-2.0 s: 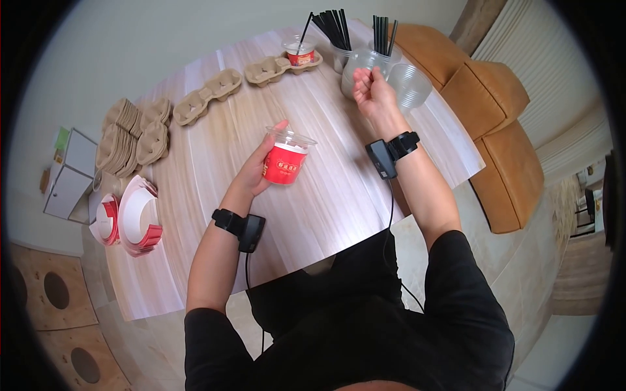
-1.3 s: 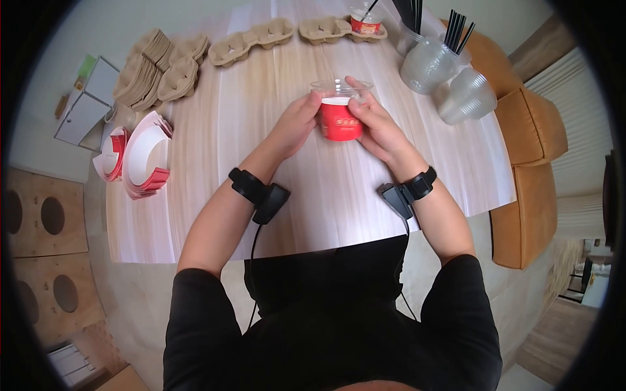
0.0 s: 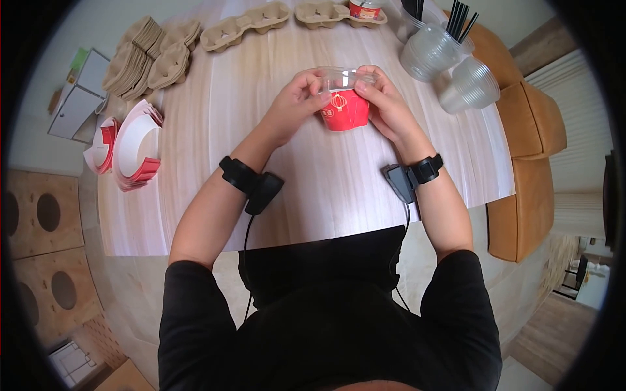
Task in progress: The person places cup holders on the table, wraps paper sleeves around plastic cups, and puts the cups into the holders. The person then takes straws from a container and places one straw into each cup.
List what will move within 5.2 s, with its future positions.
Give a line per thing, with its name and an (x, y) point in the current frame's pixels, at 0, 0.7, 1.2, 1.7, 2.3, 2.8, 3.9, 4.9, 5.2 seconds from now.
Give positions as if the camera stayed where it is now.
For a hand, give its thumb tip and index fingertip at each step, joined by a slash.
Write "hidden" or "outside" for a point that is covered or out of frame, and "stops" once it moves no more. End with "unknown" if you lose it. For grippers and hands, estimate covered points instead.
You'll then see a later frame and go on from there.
clear plastic cup: (343, 97) (380, 77) (362, 78) (359, 83) (371, 83) (487, 73) (477, 84) stops
red paper sleeve with lantern print: (344, 110) (333, 154) (131, 136) (141, 141) stops
clear plastic cup: (366, 9) (366, 9) (366, 9) (366, 9) (366, 9) (366, 9) (363, 3) outside (307, 42)
red Lucky Day paper sleeve: (365, 12) (365, 12) (365, 12) (365, 12) (365, 12) (365, 12) (358, 11) outside (302, 50)
black straw: outside outside outside outside outside outside outside outside (337, 3)
clear plastic lid: (367, 2) (367, 2) (367, 2) (367, 2) (367, 2) (367, 2) outside outside (320, 24)
left hand: (330, 98)/(313, 95) (321, 157)/(340, 137) (111, 139)/(110, 141) (131, 136)/(129, 127) (250, 76)/(249, 78) (249, 82)/(247, 84) (245, 78)/(242, 78) (250, 77)/(248, 77) (250, 75)/(252, 79)
right hand: (359, 83)/(357, 72) (407, 65)/(383, 57) (386, 69)/(365, 65) (382, 76)/(362, 66) (397, 72)/(375, 61) (495, 72)/(511, 69) (348, 7)/outside outside (315, 46)/(332, 21)

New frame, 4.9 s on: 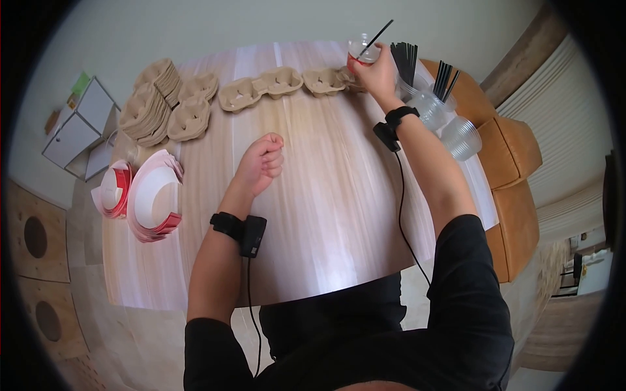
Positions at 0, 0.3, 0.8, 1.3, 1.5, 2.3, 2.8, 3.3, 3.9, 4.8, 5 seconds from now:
clear plastic cup: (363, 56) (334, 118) (336, 178) (344, 200) (347, 199) (363, 158) (354, 152) (322, 172) (318, 183) (328, 204) (328, 203)
red Lucky Day paper sleeve: (357, 65) (327, 125) (337, 191) (347, 208) (349, 206) (361, 164) (352, 158) (319, 179) (314, 189) (319, 209) (320, 208)
black straw: (376, 38) (359, 85) (336, 138) (324, 158) (326, 161) (403, 62) hidden hidden hidden hidden hidden
clear plastic lid: (364, 47) (345, 103) (336, 162) (333, 184) (335, 183) (365, 138) (359, 133) (326, 151) (336, 168) (433, 103) (431, 102)
left hand: (277, 144)/(277, 144) (279, 143)/(281, 147) (322, 173)/(324, 151) (309, 159)/(318, 152) (316, 151)/(320, 148) (407, 65)/(400, 64) (346, 103)/(328, 93) (314, 151)/(328, 154) (312, 156)/(328, 164) (330, 182)/(351, 174) (331, 182)/(350, 174)
right hand: (353, 62)/(377, 46) (344, 125)/(352, 99) (349, 183)/(335, 145) (343, 191)/(329, 172) (345, 186)/(333, 173) (374, 140)/(360, 135) (369, 141)/(362, 129) (344, 161)/(335, 149) (354, 178)/(340, 163) (451, 103)/(450, 109) (444, 104)/(443, 102)

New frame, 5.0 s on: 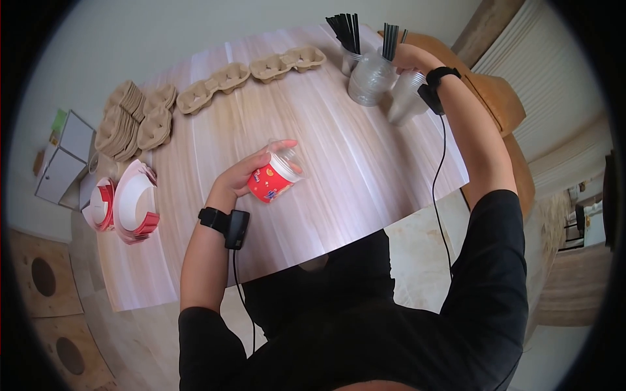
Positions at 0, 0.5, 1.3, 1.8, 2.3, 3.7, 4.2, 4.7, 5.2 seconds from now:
clear plastic cup: (275, 176) (274, 176) (266, 136) (287, 138) (298, 128) (316, 125) (426, 73) (411, 87) (407, 88)
red Lucky Day paper sleeve: (269, 182) (269, 182) (267, 144) (290, 147) (292, 155) (106, 206) (100, 204) stops
left hand: (269, 154)/(295, 145) (269, 153)/(295, 146) (242, 124)/(251, 113) (270, 136)/(266, 135) (274, 137)/(277, 136) (120, 221)/(112, 214) (207, 198)/(210, 192) (197, 146)/(202, 143) (192, 144)/(192, 159)
right hand: (395, 63)/(394, 62) (366, 37)/(366, 35) (278, 136)/(279, 113) (294, 125)/(291, 114) (314, 108)/(294, 110) (325, 111)/(307, 109) (421, 76)/(432, 50) (425, 94)/(432, 82) (290, 77)/(284, 58)

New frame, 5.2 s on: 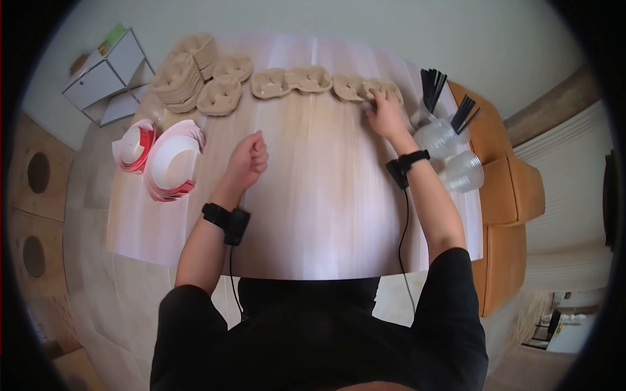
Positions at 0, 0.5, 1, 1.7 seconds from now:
brown pulp two-cup holder: (367, 90) (363, 83) (296, 59) (295, 97)
left hand: (258, 133)/(253, 148) (261, 134)/(257, 147) (259, 132)/(255, 145) (253, 127)/(256, 133)
right hand: (370, 110)/(372, 90) (370, 91)/(368, 83) (306, 77)/(301, 64) (317, 112)/(310, 104)

